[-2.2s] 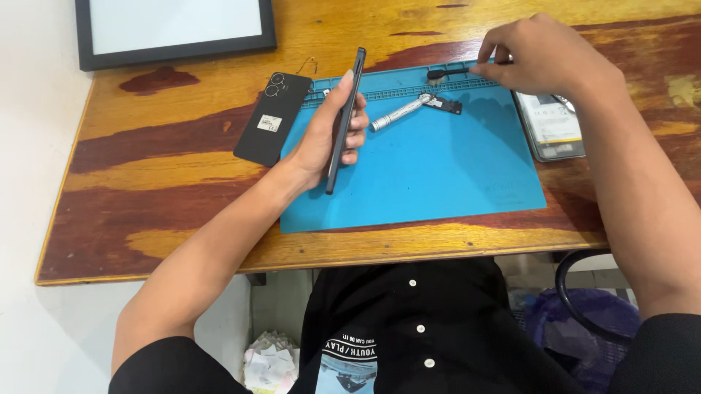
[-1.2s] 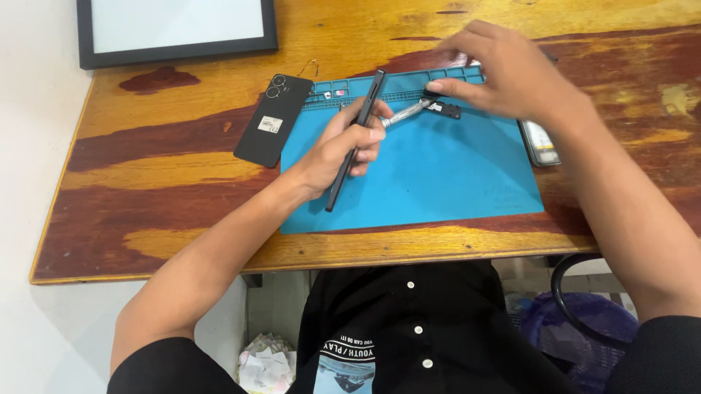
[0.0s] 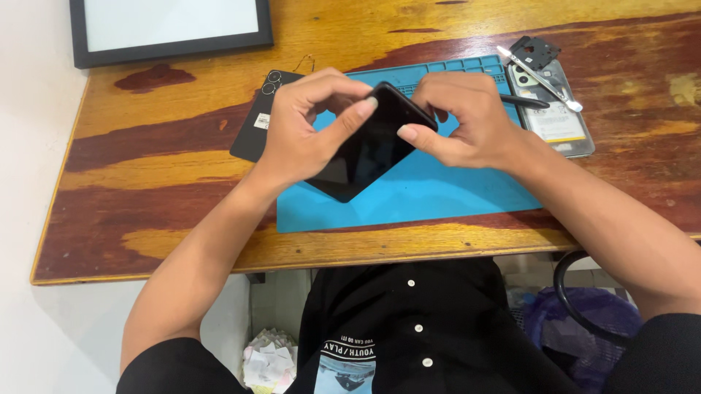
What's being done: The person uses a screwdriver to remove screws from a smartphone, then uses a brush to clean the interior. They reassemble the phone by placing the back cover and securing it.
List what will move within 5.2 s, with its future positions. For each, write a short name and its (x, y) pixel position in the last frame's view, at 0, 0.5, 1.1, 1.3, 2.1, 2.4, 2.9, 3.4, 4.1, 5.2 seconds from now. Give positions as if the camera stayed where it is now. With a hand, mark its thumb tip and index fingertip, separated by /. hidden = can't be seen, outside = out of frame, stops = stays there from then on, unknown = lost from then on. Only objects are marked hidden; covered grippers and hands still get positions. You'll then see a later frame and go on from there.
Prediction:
smartphone with exposed battery: (367, 144) (358, 139) (353, 137) (354, 133) (352, 128) (352, 128) (353, 127) (352, 128) (347, 131) (358, 89)
left hand: (368, 109)/(371, 97) (354, 95)/(359, 83) (342, 82)/(346, 90) (337, 78)/(340, 89) (327, 66)/(335, 80) (327, 64)/(338, 81) (328, 64)/(338, 80) (326, 65)/(338, 84) (304, 73)/(322, 77) (359, 94)/(364, 76)
right hand: (403, 127)/(422, 121) (396, 128)/(420, 148) (375, 157)/(398, 165) (375, 153)/(410, 167) (412, 189)/(436, 145) (411, 204)/(435, 180) (408, 209)/(433, 193) (410, 196)/(428, 173) (359, 177)/(367, 169) (378, 121)/(392, 97)

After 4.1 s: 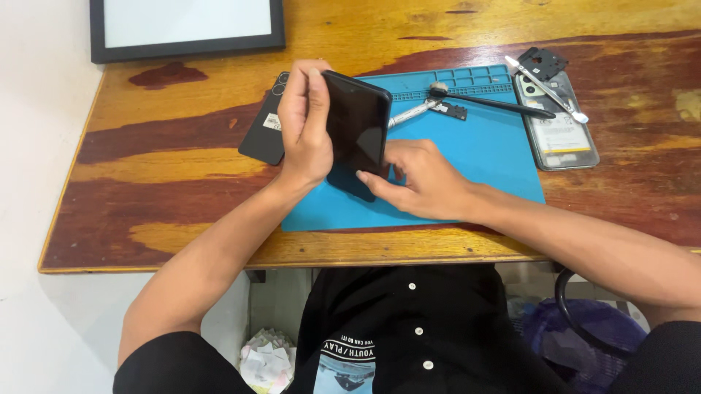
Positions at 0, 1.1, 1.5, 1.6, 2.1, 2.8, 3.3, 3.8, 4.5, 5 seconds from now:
smartphone with exposed battery: (355, 134) (367, 93) (375, 88) (374, 86) (376, 81) (388, 111) (387, 158) (390, 174) stops
left hand: (315, 75)/(333, 80) (368, 98)/(373, 81) (387, 126)/(361, 62) (386, 121)/(367, 65) (372, 96)/(380, 89) (347, 73)/(364, 84) (363, 194)/(378, 128) (363, 202)/(374, 146) (376, 205)/(393, 153) (396, 197)/(408, 156)
right hand: (365, 180)/(373, 172) (385, 124)/(400, 102) (401, 102)/(396, 128) (403, 96)/(396, 125) (402, 99)/(400, 109) (414, 90)/(413, 116) (392, 138)/(402, 141) (394, 159)/(405, 146) (422, 202)/(408, 152) (421, 201)/(422, 147)

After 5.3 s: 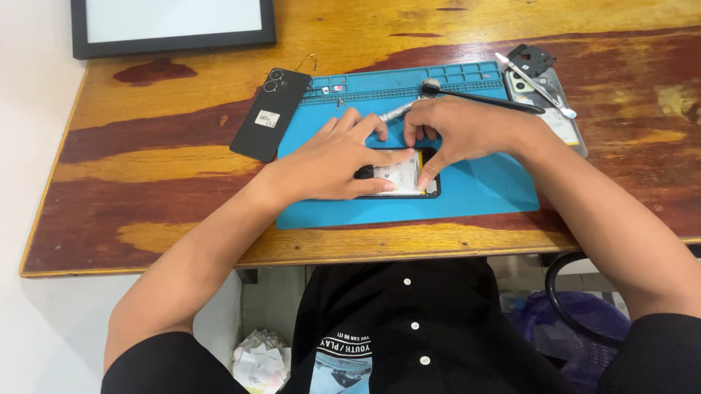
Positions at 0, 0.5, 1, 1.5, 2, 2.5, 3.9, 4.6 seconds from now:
smartphone with exposed battery: (389, 173) (384, 173) (384, 172) (380, 173) (380, 173) (380, 174) (370, 181) (370, 181)
left hand: (386, 192)/(407, 161) (386, 194)/(410, 159) (384, 199)/(368, 169) (348, 182)/(352, 156) (341, 177)/(352, 164) (341, 180)/(357, 164) (360, 160)/(355, 137) (295, 113)/(260, 94)
right hand: (426, 187)/(415, 146) (425, 189)/(416, 146) (422, 190)/(412, 146) (424, 190)/(414, 146) (425, 190)/(415, 146) (424, 191)/(415, 146) (417, 157)/(422, 127) (407, 127)/(399, 104)

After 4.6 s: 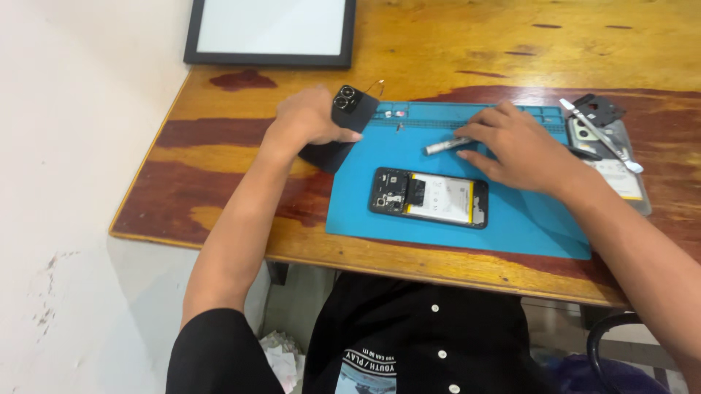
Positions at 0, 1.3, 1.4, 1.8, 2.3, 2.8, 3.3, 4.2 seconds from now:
black phone back cover with white sticker: (342, 126) (433, 162) (437, 168) (435, 187) (432, 196) stops
left hand: (356, 132)/(328, 111) (387, 180)/(400, 128) (383, 194)/(400, 139) (381, 209)/(400, 156) (381, 217)/(399, 167) (374, 218)/(390, 166) (387, 223)/(404, 168) (391, 220)/(428, 178)
right hand: (463, 159)/(458, 136) (457, 204)/(451, 133) (460, 209)/(451, 141) (460, 227)/(445, 162) (456, 238)/(441, 170) (453, 240)/(440, 171) (455, 244)/(441, 174) (454, 239)/(440, 189)

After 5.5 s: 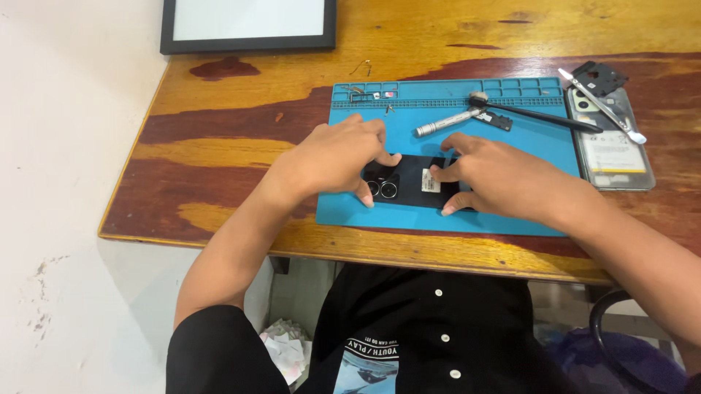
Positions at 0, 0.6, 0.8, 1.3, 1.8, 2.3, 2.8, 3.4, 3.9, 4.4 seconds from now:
black cleaning brush: (536, 115) (536, 115) (536, 115) (527, 103) (481, 134) (455, 164) (454, 165) (484, 162) (514, 171) (514, 171)
left hand: (364, 204)/(397, 160) (371, 208)/(395, 153) (386, 209)/(398, 147) (407, 210)/(416, 151) (398, 214)/(408, 151) (393, 212)/(409, 154) (393, 215)/(410, 155) (393, 216)/(410, 155) (392, 217)/(414, 151) (389, 223)/(415, 158)
right hand: (444, 220)/(424, 176) (456, 221)/(432, 168) (462, 172)/(456, 135) (533, 106)/(526, 84) (495, 138)/(479, 134) (482, 163)/(467, 158) (494, 168)/(479, 164) (526, 161)/(514, 156) (569, 99)/(559, 89) (597, 103)/(604, 91)

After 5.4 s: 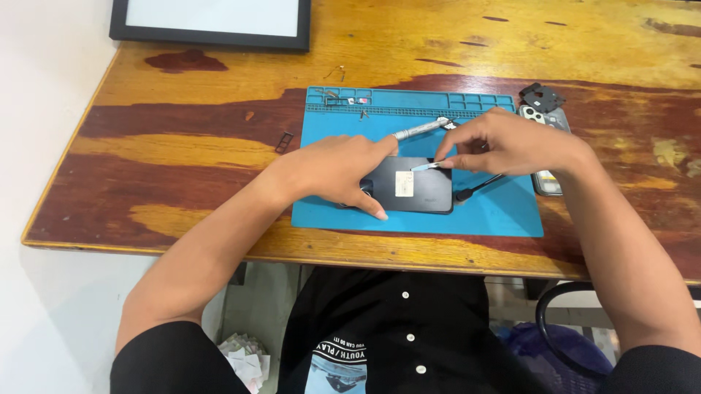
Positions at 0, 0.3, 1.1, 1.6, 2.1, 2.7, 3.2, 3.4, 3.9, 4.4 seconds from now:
flat metal pry tool: (455, 162) (449, 162) (447, 169) (451, 175) (457, 167) (462, 169) (459, 176) stops
left hand: (379, 222)/(387, 158) (377, 223)/(409, 157) (376, 227)/(406, 164) stops
right hand: (448, 168)/(437, 161) (446, 173)/(423, 164) (436, 180)/(413, 173) (433, 187)/(415, 183) (445, 181)/(423, 175) (444, 189)/(422, 181) (440, 196)/(417, 188) (441, 197)/(419, 188) stops

